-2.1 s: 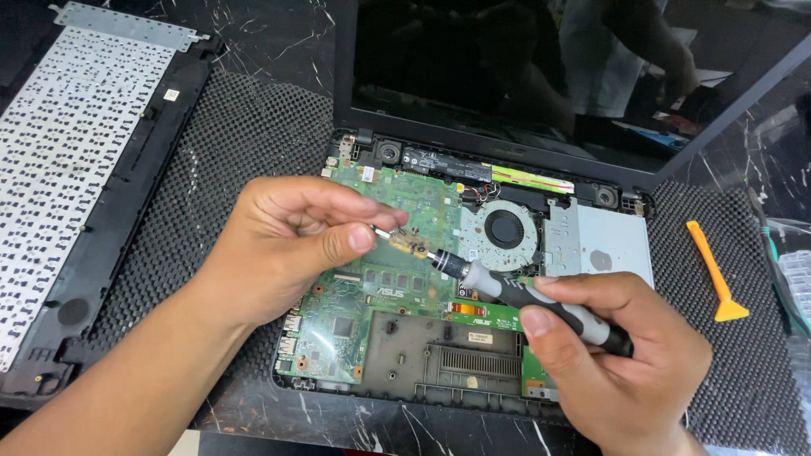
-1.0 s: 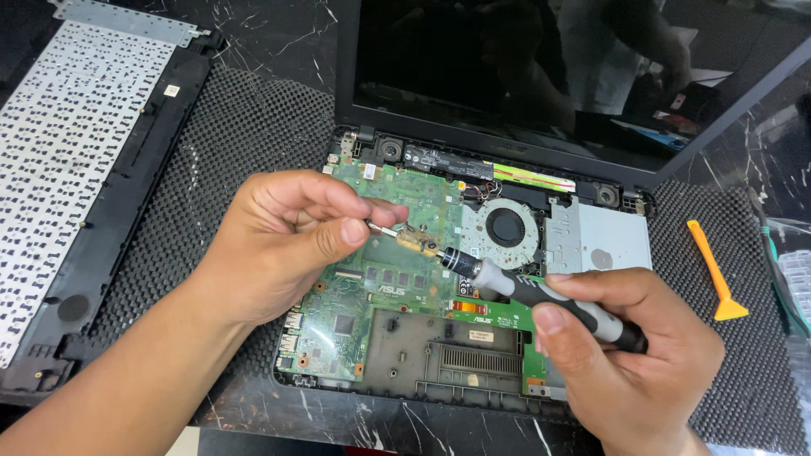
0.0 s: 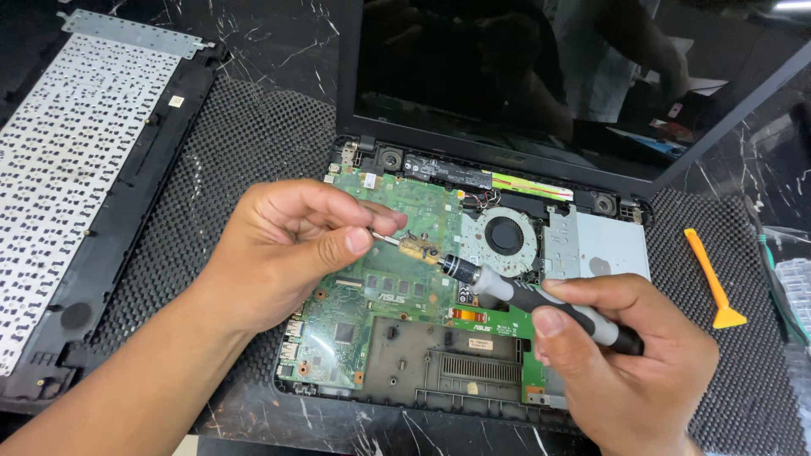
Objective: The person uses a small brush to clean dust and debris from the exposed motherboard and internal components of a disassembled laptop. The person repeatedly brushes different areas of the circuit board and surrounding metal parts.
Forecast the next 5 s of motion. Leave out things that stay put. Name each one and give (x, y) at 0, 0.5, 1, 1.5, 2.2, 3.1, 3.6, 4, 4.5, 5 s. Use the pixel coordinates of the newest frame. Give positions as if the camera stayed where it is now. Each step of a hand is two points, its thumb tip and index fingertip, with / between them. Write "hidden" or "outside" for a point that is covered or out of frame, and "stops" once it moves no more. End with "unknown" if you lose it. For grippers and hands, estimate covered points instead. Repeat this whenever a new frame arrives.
grey and black precision screwdriver: (517, 293) (515, 287) (516, 266) (507, 233) (384, 210) (353, 212) (337, 214) (321, 212) (332, 186) (329, 179)
left hand: (366, 246)/(369, 221) (373, 244)/(376, 225) (379, 237)/(384, 193) (341, 214)/(334, 137) (322, 291)/(331, 237) (318, 298)/(326, 237) (320, 298)/(328, 235) (342, 272)/(334, 223) (347, 231)/(327, 213) (330, 227)/(332, 206)
right hand: (543, 307)/(552, 290) (540, 299)/(545, 284) (546, 288)/(574, 275) (541, 243)/(569, 231) (403, 209)/(402, 195) (366, 215)/(368, 203) (349, 213)/(353, 201) (336, 199)/(338, 191) (328, 181)/(317, 178) (319, 193)/(302, 190)

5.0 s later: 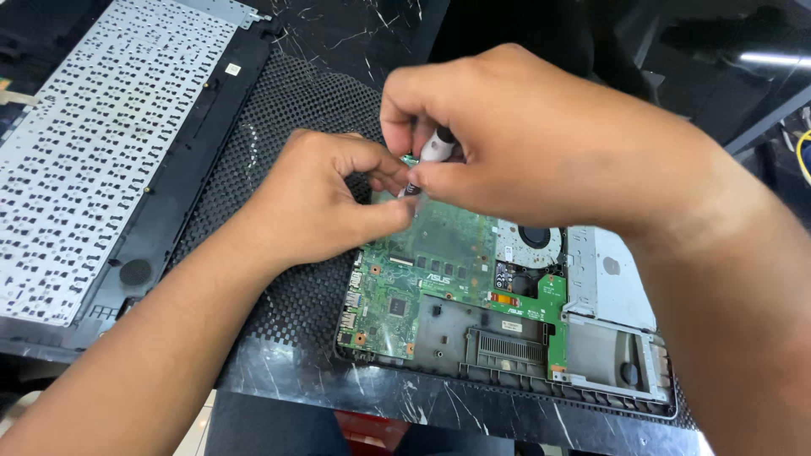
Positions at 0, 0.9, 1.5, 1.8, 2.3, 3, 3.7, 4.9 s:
grey and black precision screwdriver: (427, 160) (424, 158) (426, 176) (430, 179) (427, 169) (428, 169) (424, 177) (429, 189)
left hand: (411, 205)/(414, 186) (417, 216)/(423, 162) (405, 212)/(419, 184) (415, 214)/(421, 186) (431, 221)/(410, 206) (432, 221)/(424, 197) (423, 217)/(422, 193) (417, 223)/(420, 227)
right hand: (432, 169)/(411, 166) (394, 169)/(407, 152) (441, 184)/(421, 188) (449, 188)/(420, 194) (412, 180)/(420, 164) (431, 185)/(419, 187) (441, 191)/(408, 169) (443, 201)/(428, 218)

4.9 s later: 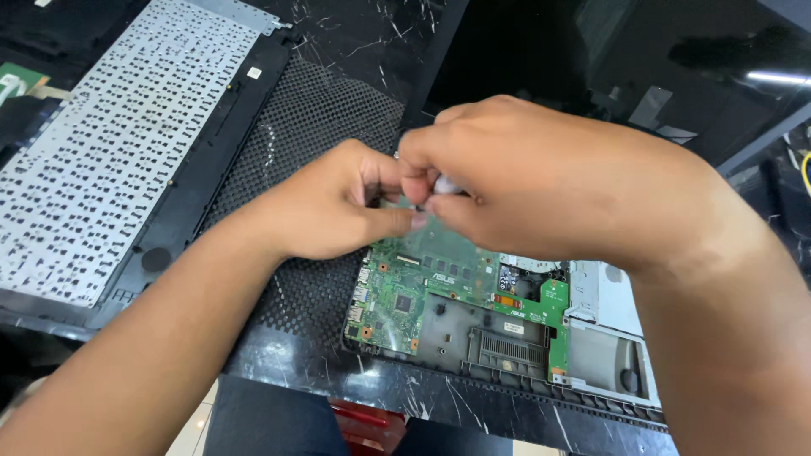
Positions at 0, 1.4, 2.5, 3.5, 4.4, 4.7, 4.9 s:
grey and black precision screwdriver: (438, 189) (429, 189) (429, 181) (432, 172) (418, 182) stops
left hand: (426, 221)/(429, 225) (436, 226)/(452, 195) (441, 220)/(422, 203) (423, 212)/(437, 184) (412, 215)/(426, 192) (428, 216)/(411, 201) (420, 218)/(436, 187)
right hand: (452, 199)/(436, 217) (433, 162)/(429, 138) (402, 167)/(459, 192) (435, 198)/(409, 158) (442, 196)/(385, 161) (421, 144)/(420, 133) (445, 199)/(387, 168)

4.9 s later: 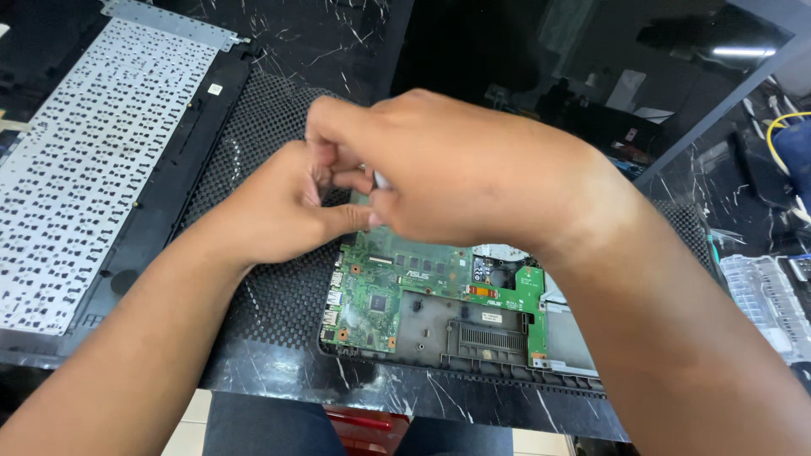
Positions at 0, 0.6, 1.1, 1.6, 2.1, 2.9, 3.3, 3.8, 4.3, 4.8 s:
grey and black precision screwdriver: (378, 182) (454, 204) (539, 220) (540, 232) (542, 230) (552, 220) (548, 219) (552, 226) (549, 215) (552, 207)
left hand: (381, 218)/(393, 186) (395, 231)/(407, 176) (476, 239)/(481, 202) (490, 220)/(486, 208) (475, 205)/(480, 194) (454, 187)/(460, 179) (454, 186)/(459, 183) (454, 191)/(459, 188) (453, 182)/(455, 176) (448, 183)/(451, 174)
right hand: (396, 197)/(337, 171) (453, 209)/(456, 213) (564, 208)/(545, 212) (560, 232)/(545, 229) (561, 234)/(550, 228) (582, 226)/(571, 216) (574, 227)/(566, 217) (569, 241)/(570, 225) (575, 226)/(590, 217) (576, 207)/(582, 210)

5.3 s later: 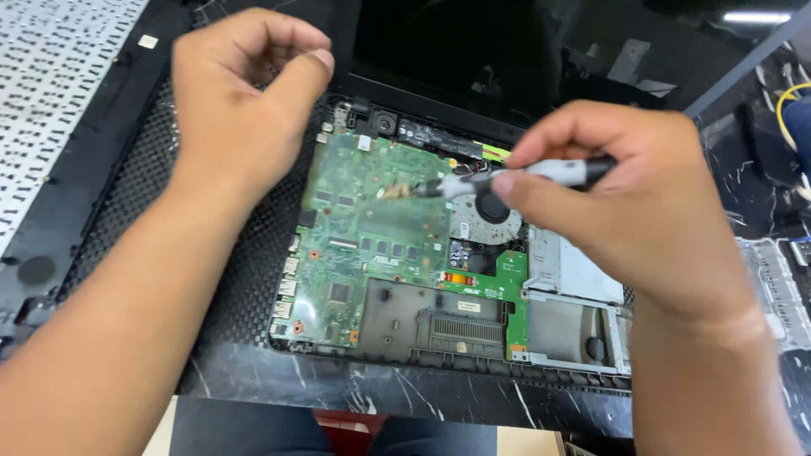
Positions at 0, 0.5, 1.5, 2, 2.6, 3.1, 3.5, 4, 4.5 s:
grey and black precision screwdriver: (494, 181) (368, 203) (314, 191) (310, 208) (306, 226) (307, 216) (309, 224) (308, 218) (382, 196)
left hand: (323, 50)/(328, 51) (308, 55)/(322, 56) (254, 190)/(309, 186) (333, 248)/(335, 212) (320, 261)/(331, 202) (320, 251)/(317, 222) (328, 264)/(338, 196) (303, 243)/(330, 221) (291, 211)/(344, 202)
right hand: (495, 178)/(517, 177) (384, 212)/(379, 209) (321, 197)/(292, 154) (254, 166)/(276, 131) (293, 184)/(284, 168) (324, 243)/(255, 199) (288, 177)/(313, 165) (320, 208)/(281, 187) (388, 184)/(400, 193)

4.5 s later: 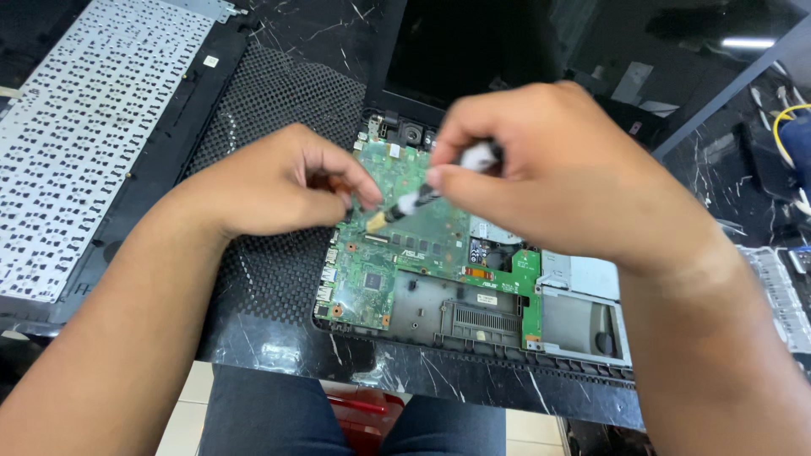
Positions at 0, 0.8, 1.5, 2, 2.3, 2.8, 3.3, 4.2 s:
grey and black precision screwdriver: (428, 191) (551, 180) (587, 202) (578, 212) (579, 215) (582, 225) (590, 233) (553, 245)
left hand: (339, 208)/(383, 202) (380, 192)/(379, 173) (500, 190)/(506, 183) (490, 196)/(493, 168) (484, 198)/(491, 173) (487, 210)/(499, 189) (495, 233)/(511, 189) (455, 200)/(469, 193)
right hand: (434, 182)/(443, 189) (577, 167)/(577, 171) (621, 201)/(622, 196) (616, 207)/(613, 206) (606, 221)/(615, 212) (606, 225)/(613, 217) (614, 229)/(633, 226) (536, 232)/(568, 251)

